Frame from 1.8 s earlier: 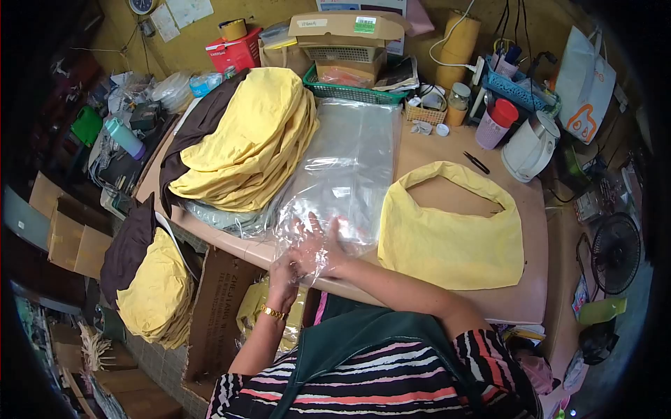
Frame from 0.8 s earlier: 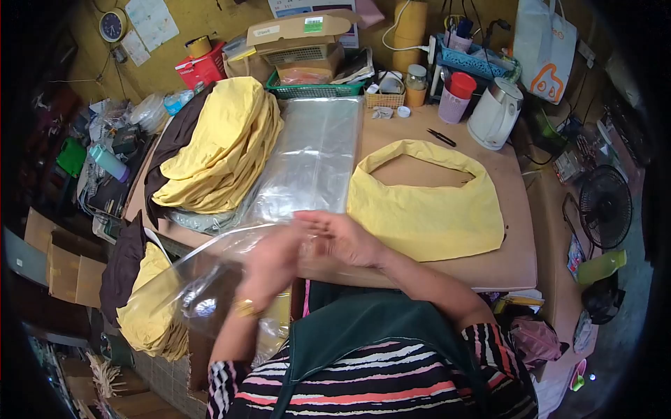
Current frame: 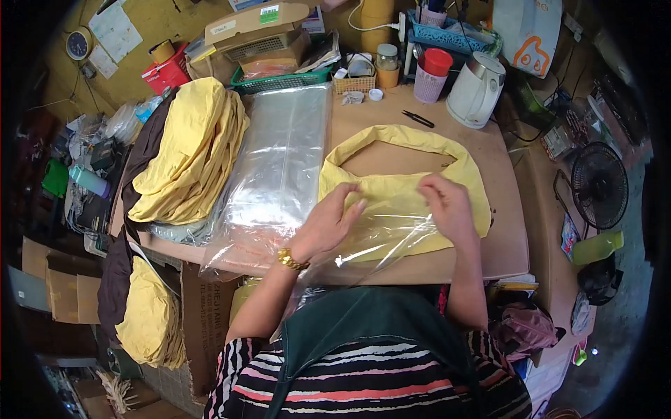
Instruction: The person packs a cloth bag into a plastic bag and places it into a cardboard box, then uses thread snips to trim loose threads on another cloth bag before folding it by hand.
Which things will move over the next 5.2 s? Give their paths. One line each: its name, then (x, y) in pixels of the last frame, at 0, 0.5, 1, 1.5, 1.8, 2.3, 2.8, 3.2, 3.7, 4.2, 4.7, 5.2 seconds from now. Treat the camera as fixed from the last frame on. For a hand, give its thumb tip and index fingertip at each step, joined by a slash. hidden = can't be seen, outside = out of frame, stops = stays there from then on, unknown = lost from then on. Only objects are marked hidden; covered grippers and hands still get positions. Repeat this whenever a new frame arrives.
clear plastic bag: (362, 251) (365, 247) (380, 243) (378, 249) (386, 253) (380, 236) (368, 238) (374, 243) (365, 246) (365, 258) (360, 248) (357, 249)
left hand: (365, 210)/(356, 205) (342, 215)/(341, 226) (324, 175)/(324, 176) (350, 237)/(344, 232) (369, 225)/(367, 219) (324, 191)/(331, 212) (328, 187)/(330, 197) (332, 190)/(334, 188) (337, 191)/(336, 203) (335, 190)/(348, 206) (335, 203)/(333, 213) (333, 202)/(335, 210)
right hand: (430, 183)/(430, 183) (474, 188)/(473, 182) (469, 186)/(471, 175) (478, 191)/(481, 182) (380, 208)/(388, 179) (321, 209)/(329, 211) (353, 193)/(359, 198) (366, 192)/(369, 200) (359, 204)/(366, 199) (337, 210)/(349, 208) (351, 197)/(365, 207) (362, 189)/(359, 190)

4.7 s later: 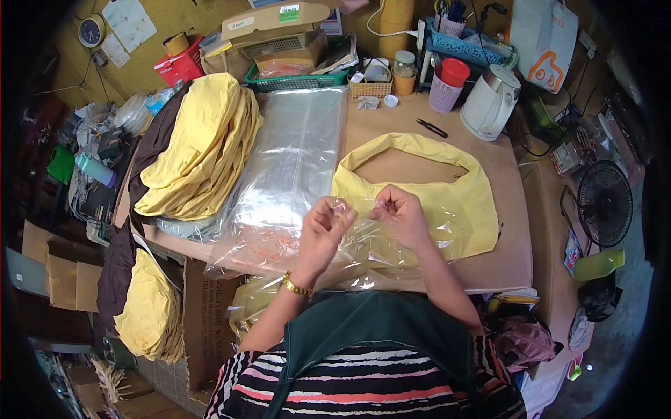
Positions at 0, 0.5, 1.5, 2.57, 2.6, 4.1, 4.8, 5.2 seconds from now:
clear plastic bag: (372, 257) (370, 258) (346, 260) (358, 218) (348, 219) (395, 232) (384, 234) (310, 92)
left hand: (351, 210)/(348, 220) (349, 210)/(350, 218) (230, 161)/(247, 183) (275, 186)/(286, 192) (258, 161)/(272, 168) (307, 255)/(319, 237) (258, 261)/(284, 240) (340, 212)/(334, 187)
right hand: (366, 205)/(379, 215) (379, 198)/(375, 199) (430, 284)/(424, 273) (478, 198)/(466, 203) (466, 204)/(456, 210) (505, 192)/(487, 193) (509, 222)/(487, 224) (421, 195)/(426, 166)

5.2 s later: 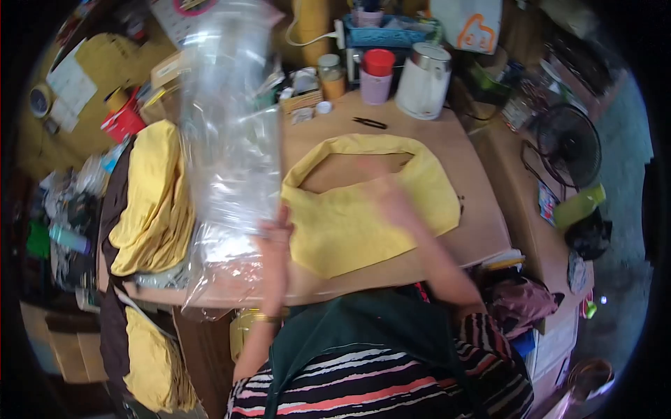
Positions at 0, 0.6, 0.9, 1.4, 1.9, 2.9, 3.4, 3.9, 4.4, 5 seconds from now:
clear plastic bag: (231, 126) (289, 182) (279, 191) (316, 178) (257, 222) (312, 140) (279, 77) (226, 163) (231, 165) (290, 167)
yellow cloth bag: (367, 218) (375, 213) (374, 212) (372, 218) (361, 235) (306, 128) (315, 111) (294, 185) (268, 152) (274, 173)
left hand: (285, 232)/(276, 209) (376, 241)/(356, 221) (373, 252)/(343, 218) (372, 272)/(366, 235) (204, 262)/(210, 283) (336, 245)/(359, 214) (236, 176)/(223, 151) (253, 210)/(281, 156) (258, 215)/(259, 201) (363, 214)/(379, 135)
right hand: (365, 193)/(364, 164) (413, 232)/(419, 205) (448, 250)/(438, 230) (394, 203)/(383, 200) (341, 224)/(329, 219) (341, 127)/(337, 117) (363, 90)/(341, 85) (304, 153)/(295, 153) (315, 135)/(295, 126) (285, 150)/(282, 138)

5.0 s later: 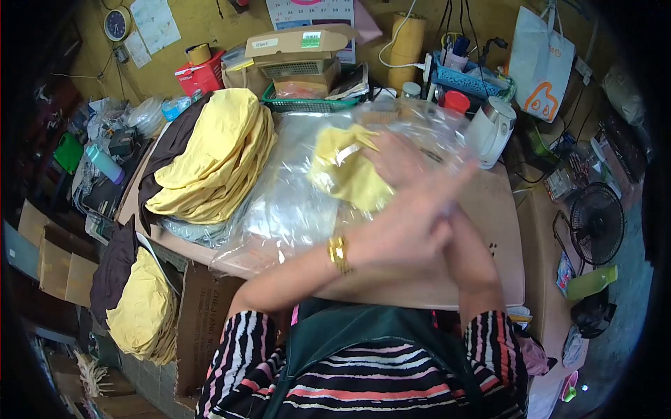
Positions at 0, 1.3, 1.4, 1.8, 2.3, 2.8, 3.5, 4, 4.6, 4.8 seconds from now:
clear plastic bag: (377, 168) (405, 244) (414, 246) (465, 243) (451, 238) (461, 251) (450, 251) (439, 253) stops
yellow cloth bag: (354, 170) (387, 232) (391, 231) (457, 217) (457, 221) (465, 245) (455, 243) (427, 246) (428, 236) (422, 238)
left hand: (436, 221)/(470, 163) (455, 209)/(444, 195) (472, 222)/(467, 219) (525, 285)/(528, 273) (408, 261)/(387, 223) (403, 260)/(377, 229) (389, 245)/(370, 215) (374, 255)/(368, 235) (372, 253)/(369, 241) (372, 212)/(382, 223)
right hand: (368, 154)/(368, 142) (348, 245)/(343, 207) (356, 234)/(355, 200) (428, 210)/(446, 186) (406, 204)/(423, 188) (415, 247)/(425, 219) (388, 239)/(401, 204) (422, 227)/(447, 202) (419, 212)/(434, 185) (419, 214)/(433, 187)

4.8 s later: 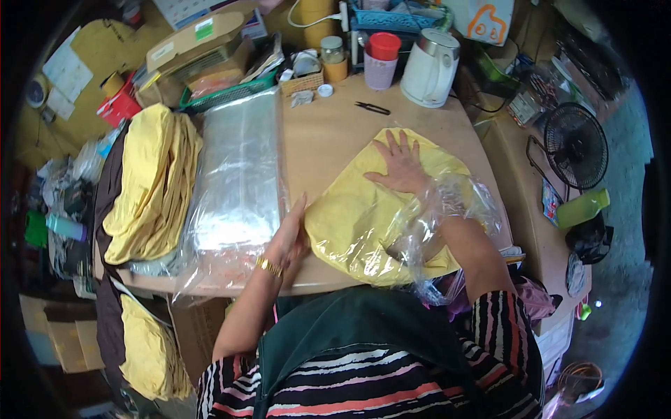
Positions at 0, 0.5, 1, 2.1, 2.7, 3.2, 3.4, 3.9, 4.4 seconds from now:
clear plastic bag: (398, 212) (325, 193) (330, 187) (344, 193) (333, 191) (334, 205) (350, 196) (325, 199) (317, 202)
yellow cloth bag: (377, 204) (291, 182) (268, 201) (284, 209) (277, 206) (274, 200) (272, 203) (271, 211) (270, 217)
left hand: (310, 195)/(326, 202) (233, 178)/(241, 184) (231, 249)/(240, 253) (241, 137)/(246, 145) unknown
right hand: (368, 178)/(378, 143) (370, 218)/(370, 210) (438, 197)/(434, 197) (435, 177)/(451, 167) (436, 172)/(435, 177) (409, 196)/(400, 191) (453, 183)/(457, 173) (415, 187)/(429, 164) (409, 116)/(405, 115)

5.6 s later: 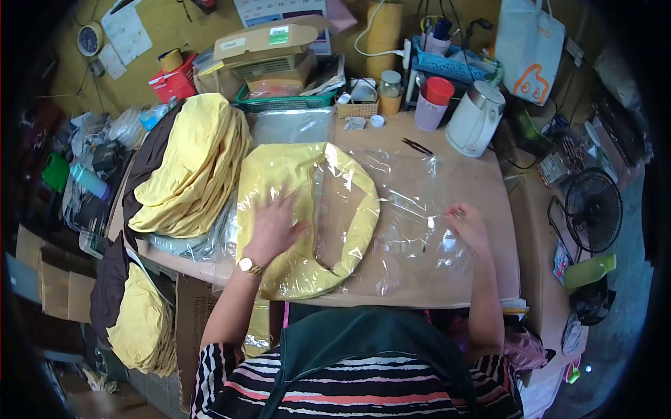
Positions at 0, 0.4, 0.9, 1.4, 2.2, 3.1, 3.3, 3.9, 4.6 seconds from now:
clear plastic bag: (346, 220) (344, 213) (338, 216) (326, 219) (324, 211) (345, 211) (342, 213) (339, 222) (343, 229)
yellow cloth bag: (285, 220) (292, 225) (301, 224) (288, 228) (281, 230) (303, 234) (301, 232) (298, 241) (306, 241)
left hand: (306, 226)/(297, 189) (348, 178)/(348, 168) (384, 160)/(391, 156) (286, 175)/(262, 169) (228, 138)/(219, 129) (227, 118)/(210, 118) (221, 110)/(203, 116) (219, 135)/(211, 134) (299, 125)/(294, 99)
right hand: (448, 213)/(446, 210) (448, 219)/(440, 210) (416, 177)/(418, 169) (436, 205)/(439, 199) (458, 164)/(457, 167) (470, 165)/(474, 171) (468, 180)/(471, 182) (465, 205)/(467, 199) (472, 161)/(468, 165)

